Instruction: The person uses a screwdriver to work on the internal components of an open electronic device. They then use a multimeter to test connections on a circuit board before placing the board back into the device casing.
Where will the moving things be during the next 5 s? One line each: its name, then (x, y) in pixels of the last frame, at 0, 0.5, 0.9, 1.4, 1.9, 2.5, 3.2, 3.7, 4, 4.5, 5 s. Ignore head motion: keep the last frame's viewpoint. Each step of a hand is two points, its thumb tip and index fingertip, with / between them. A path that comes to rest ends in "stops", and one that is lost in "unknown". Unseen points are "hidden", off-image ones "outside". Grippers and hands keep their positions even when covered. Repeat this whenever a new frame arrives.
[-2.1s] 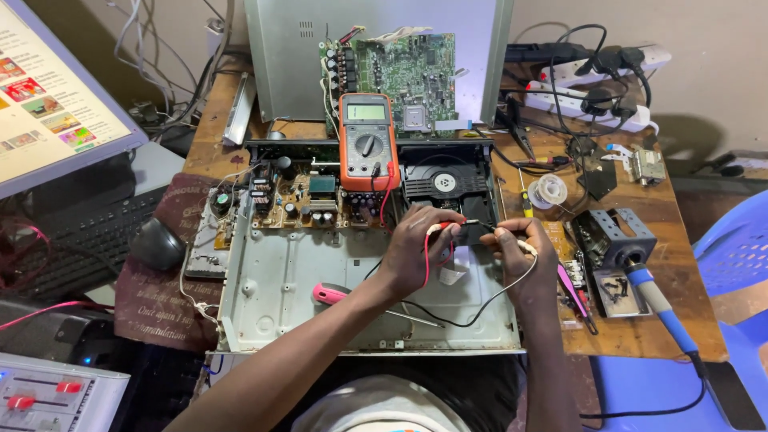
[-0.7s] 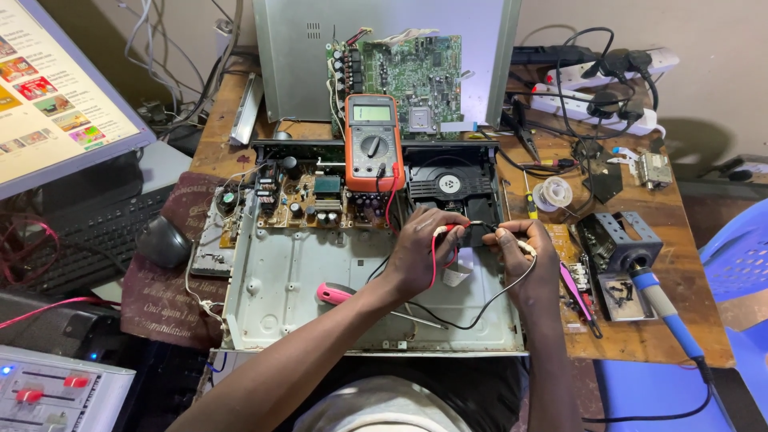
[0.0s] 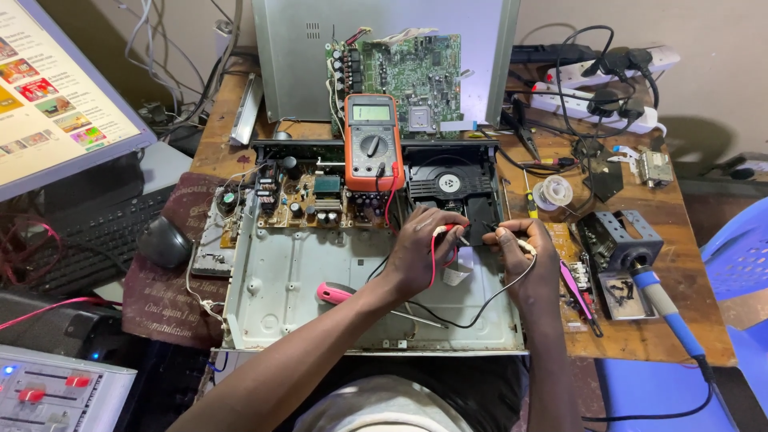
orange digital multimeter: (373, 142) (373, 142) (373, 142) (373, 142) (373, 142) (368, 141) outside (374, 77) (383, 88) (380, 94) (371, 103)
red test probe with lead: (449, 228) (462, 241) (453, 252) (450, 251) (429, 230) (340, 188) (316, 23) (330, 110) (322, 116) (306, 127) (294, 131)
black test probe with lead: (511, 238) (514, 241) (512, 242) (504, 242) (480, 239) (393, 149) (400, 100) (406, 62) (416, 70) hidden hidden
left hand: (461, 228)/(467, 224) (457, 256)/(466, 248) (443, 277)/(450, 270) (440, 271)/(447, 268) (435, 237)/(430, 226) (345, 199)/(337, 194) (301, 14)/outside (320, 111)/(322, 107) (315, 122)/(319, 112) (298, 150)/(304, 140) (273, 237)/(276, 226)
right hand: (500, 230)/(499, 229) (496, 232)/(498, 227) (492, 243)/(489, 229) (484, 238)/(480, 224) (464, 242)/(458, 224) (377, 162)/(397, 182) outside (412, 74)/(399, 54) (418, 83)/(413, 82) (413, 118)/(419, 82) (281, 236)/(272, 225)

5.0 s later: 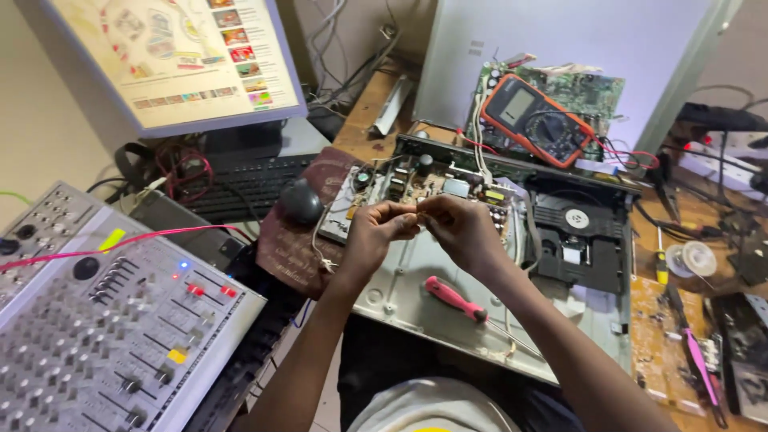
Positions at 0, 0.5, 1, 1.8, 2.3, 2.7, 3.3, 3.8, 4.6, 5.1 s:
left hand: (416, 217)/(419, 208) (386, 211)/(392, 195) (410, 267)/(398, 232) (409, 248)/(390, 207) (399, 253)/(397, 219) (400, 250)/(400, 209) (404, 248)/(398, 214) (411, 240)/(400, 208) (407, 213)/(406, 204) (405, 217)/(406, 208)
right hand: (423, 218)/(419, 206) (417, 203)/(418, 200) (422, 196)/(423, 193) (404, 196)/(405, 196) (404, 198)/(404, 195) (405, 196)/(400, 192) (404, 197)/(401, 193) (431, 177)/(425, 171) (515, 181)/(514, 172) (526, 178)/(525, 170)

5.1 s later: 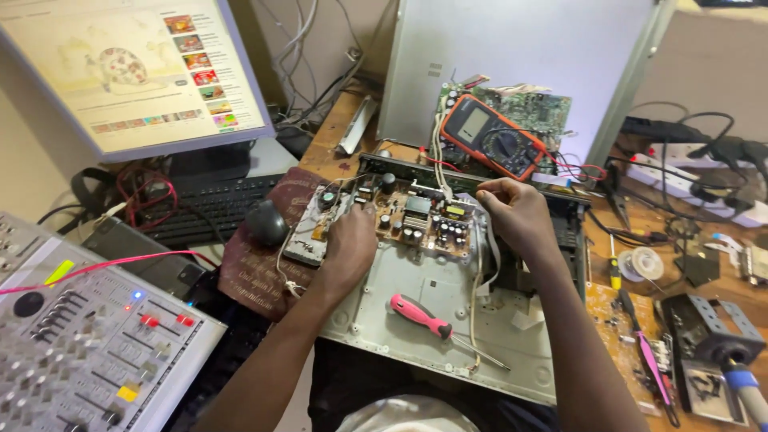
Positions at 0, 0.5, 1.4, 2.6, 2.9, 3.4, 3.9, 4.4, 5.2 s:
orange digital multimeter: (493, 138) (497, 137) (489, 146) (517, 133) (506, 137) (512, 136) (566, 122) (598, 137) (471, 184)
left hand: (368, 236)/(369, 227) (363, 233)/(366, 225) (385, 234)/(386, 220) (396, 245)/(389, 224) (401, 253)/(394, 214) (397, 242)/(391, 225) (424, 227)/(422, 208) (556, 199)/(549, 124) (474, 170)/(475, 161)
right hand: (477, 195)/(477, 187) (531, 170)/(542, 154) (496, 160)/(509, 130) (522, 153)/(545, 121) (515, 154)/(536, 124) (522, 157)/(541, 127) (572, 153)/(608, 123) (594, 157)/(620, 134) (541, 262)/(537, 227)

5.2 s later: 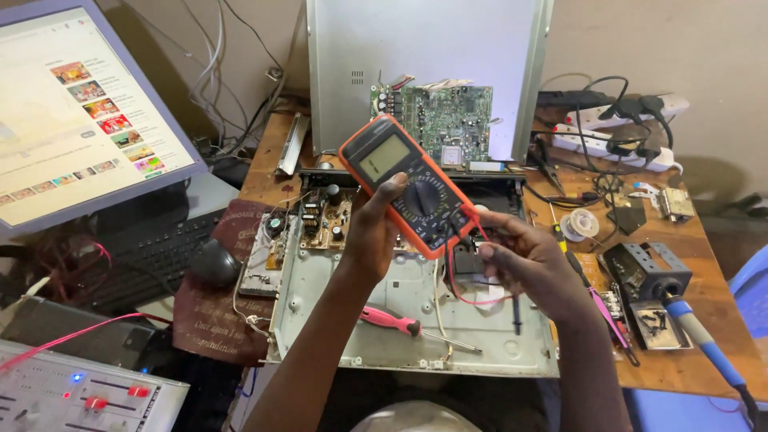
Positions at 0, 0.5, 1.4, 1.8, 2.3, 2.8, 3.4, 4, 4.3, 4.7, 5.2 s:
orange digital multimeter: (408, 186) (381, 184) (378, 183) (405, 199) (374, 164) (469, 226) (543, 210) (610, 164) (644, 141) (567, 176) (562, 171)
black test probe with lead: (516, 314) hidden hidden hidden (442, 244) hidden hidden hidden hidden hidden hidden
left hand: (405, 174)/(406, 164) (385, 201)/(354, 165) (394, 199)/(361, 170) (378, 178)/(371, 162) (371, 160)/(339, 154) (469, 198)/(472, 189) (546, 201)/(537, 180) (604, 155)/(574, 158) (591, 164)/(584, 180) (566, 197)/(561, 201) (553, 207)/(540, 200)
right hand: (486, 249)/(477, 216) (491, 224)/(513, 179) (445, 183)/(454, 182) (435, 207)/(418, 198) (429, 250)/(412, 243) (470, 275)/(458, 256) (597, 187)/(555, 198) (639, 169)/(630, 166) (659, 154)/(665, 156) (583, 176)/(582, 180) (571, 172)/(587, 159)

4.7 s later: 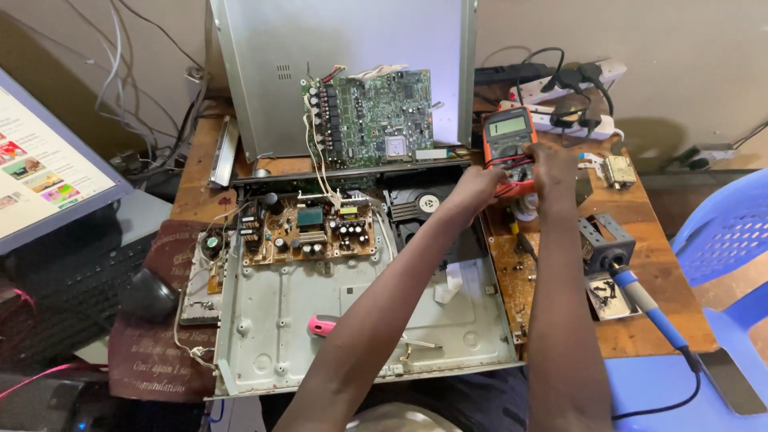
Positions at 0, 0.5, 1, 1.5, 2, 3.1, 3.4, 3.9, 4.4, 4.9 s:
green circuit board: (368, 116) (368, 116) (368, 116) (365, 118) (370, 116) (335, 238) (314, 252) (270, 239) (256, 228) (244, 226)
pink-handled screwdriver: (323, 326) (323, 326) (323, 326) (323, 326) (323, 326) (323, 326) (323, 326) (296, 360) (418, 228) (299, 309)
left hand: (509, 177)/(506, 180) (496, 191)/(484, 184) (451, 186)/(448, 176) (300, 160)/(287, 144) (306, 133)/(309, 121) (263, 282)/(241, 249) (250, 300)/(225, 276) (228, 308)/(184, 293) (230, 306)/(185, 296) (228, 302)/(180, 298)
right hand: (526, 152)/(526, 156) (511, 152)/(526, 136) (441, 153)/(454, 130) (398, 143)/(425, 112) (393, 146)/(421, 114) (404, 241)/(414, 203) (411, 275)/(423, 270) (345, 348)/(343, 321) (448, 220)/(463, 200) (399, 260)/(410, 247)

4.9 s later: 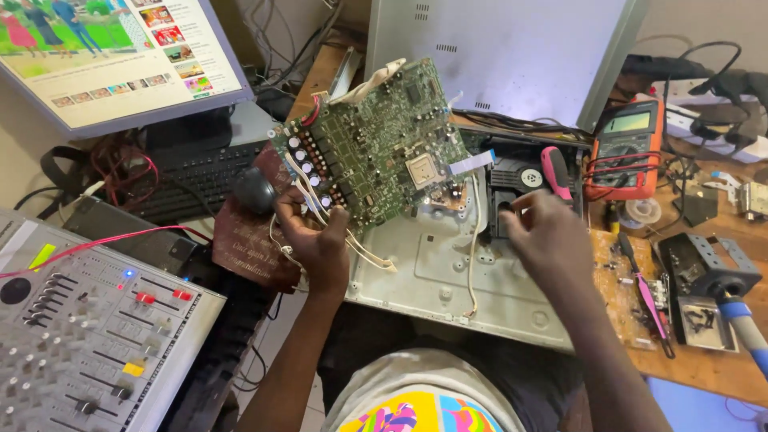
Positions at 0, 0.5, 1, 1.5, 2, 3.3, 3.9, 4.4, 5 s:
green circuit board: (372, 146) (372, 153) (370, 153) (371, 152) (375, 155) (405, 181) (434, 180) (433, 181) (423, 171)
pink-handled screwdriver: (556, 174) (556, 174) (556, 174) (556, 174) (556, 174) (554, 189) (604, 159) (624, 190) (630, 224)
white wire cable with connector: (474, 252) (489, 200) (516, 184) (532, 187) (537, 182) (521, 192) (528, 245) stops
left hand: (341, 211)/(304, 195) (343, 214)/(303, 197) (342, 214)/(300, 198) (342, 214)/(300, 198) (343, 212)/(304, 199) (359, 218)/(323, 193) (382, 216)/(348, 193) (381, 215)/(347, 192) (373, 212)/(336, 192)
right hand: (500, 222)/(513, 214) (490, 228)/(489, 224) (541, 226)/(537, 204) (553, 210)/(574, 177) (563, 211)/(566, 185) (521, 220)/(535, 196) (570, 177)/(576, 166) (581, 216)/(610, 202) (594, 242)/(620, 227)

